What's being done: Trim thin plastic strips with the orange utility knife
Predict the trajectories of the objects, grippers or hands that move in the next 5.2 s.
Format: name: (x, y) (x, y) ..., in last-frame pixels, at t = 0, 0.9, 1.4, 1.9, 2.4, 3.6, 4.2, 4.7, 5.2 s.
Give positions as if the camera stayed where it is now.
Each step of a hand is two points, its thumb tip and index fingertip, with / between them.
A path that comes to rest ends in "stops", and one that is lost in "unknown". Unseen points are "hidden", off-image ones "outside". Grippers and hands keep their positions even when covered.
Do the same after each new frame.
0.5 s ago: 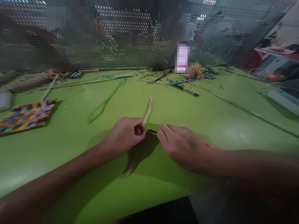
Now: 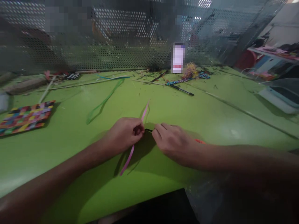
orange utility knife: (176, 136) (176, 129) stops
ball of multicolored plastic shavings: (191, 71) (191, 71) (191, 71) (191, 71) (190, 73) (208, 50) (212, 59) (215, 67) (184, 62)
left hand: (142, 133)/(143, 135) (137, 102)/(142, 113) (135, 102)/(137, 113) (138, 106)/(137, 118) (139, 110)/(138, 120) (141, 113)/(139, 120) (141, 114)/(139, 121) (140, 115)/(139, 122) (166, 89)/(164, 87)
right hand: (162, 136)/(159, 141) (147, 106)/(148, 108) (195, 67)/(195, 69) (199, 57)/(201, 63) (182, 73)/(186, 72) (211, 42)/(207, 53) unknown

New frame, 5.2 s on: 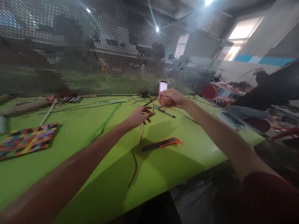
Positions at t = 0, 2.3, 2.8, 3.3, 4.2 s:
ball of multicolored plastic shavings: (164, 100) (203, 115) (199, 114) (187, 112) (145, 106)
left hand: (154, 114)/(153, 111) (107, 125)/(109, 124) (110, 129)/(110, 127) (110, 130)/(110, 128) (136, 94)/(147, 102)
right hand: (157, 93)/(160, 97) (203, 106)/(205, 104) (195, 111)/(197, 111) (199, 108)/(199, 112) (147, 93)/(147, 102)

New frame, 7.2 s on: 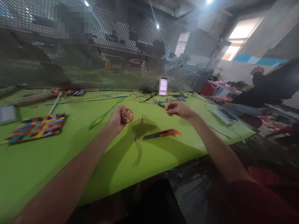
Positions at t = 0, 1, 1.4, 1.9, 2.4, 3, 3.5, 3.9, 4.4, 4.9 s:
ball of multicolored plastic shavings: (127, 115) (131, 112) (131, 110) (132, 113) (133, 116) (135, 112) hidden hidden hidden hidden
left hand: (124, 107)/(125, 108) (138, 109)/(140, 108) (140, 117)/(138, 109) (139, 117)/(136, 112) unknown
right hand: (166, 113)/(167, 111) (140, 112)/(136, 113) (140, 112)/(137, 111) (139, 104)/(136, 100) (133, 112)/(131, 115) (139, 105)/(141, 112) (124, 115)/(125, 118) (125, 116)/(124, 116) (124, 115)/(127, 119) (125, 112)/(127, 113)

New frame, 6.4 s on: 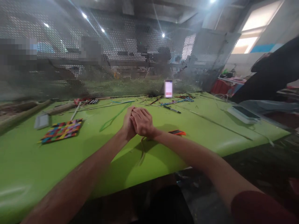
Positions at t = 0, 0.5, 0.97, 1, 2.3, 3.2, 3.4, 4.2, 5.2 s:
ball of multicolored plastic shavings: hidden (122, 111) (125, 111) (126, 112) (137, 118) (133, 114) (133, 113) hidden hidden
left hand: (135, 106)/(138, 110) (117, 99)/(119, 107) (119, 98)/(122, 106) (120, 99)/(123, 107) (132, 105)/(138, 109) (136, 105)/(147, 107) (132, 105)/(143, 105) (120, 98)/(131, 105) (127, 107)/(130, 108)
right hand: (130, 117)/(129, 114) (132, 125)/(132, 126) (130, 141)/(131, 141) (130, 136)/(131, 137) (140, 103)/(136, 104) (128, 112)/(132, 118) (127, 99)/(133, 110) (123, 111)/(122, 113) (122, 115)/(120, 109)

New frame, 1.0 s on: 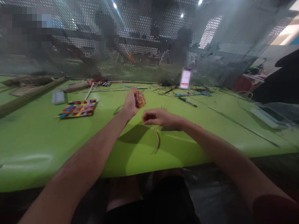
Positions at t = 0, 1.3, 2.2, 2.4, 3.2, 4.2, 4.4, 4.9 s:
ball of multicolored plastic shavings: (140, 100) (151, 107) (148, 103) (148, 102) hidden hidden hidden hidden
left hand: (135, 85)/(138, 94) (147, 93)/(153, 98) (152, 93)/(164, 97) (148, 93)/(160, 95) (136, 84)/(147, 92) (142, 95)/(145, 96) (141, 95)/(144, 96) unknown
right hand: (144, 125)/(145, 126) (160, 91)/(154, 92) (143, 99)/(147, 106) (144, 86)/(149, 98) (138, 98)/(136, 100) (137, 102)/(135, 95) (137, 102)/(133, 95) (137, 97)/(133, 89)

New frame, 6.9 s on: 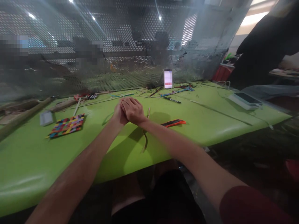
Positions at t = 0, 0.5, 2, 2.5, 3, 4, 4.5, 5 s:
left hand: (124, 98)/(126, 99) (123, 95)/(127, 95) (124, 98)/(137, 96) (124, 97)/(137, 94) (122, 94)/(133, 93) unknown
right hand: (119, 104)/(120, 103) (119, 103)/(119, 102) (119, 106)/(122, 109) (118, 103)/(122, 107) (118, 100)/(120, 107) (125, 101)/(123, 101) (130, 96)/(128, 99) (134, 97)/(133, 103)

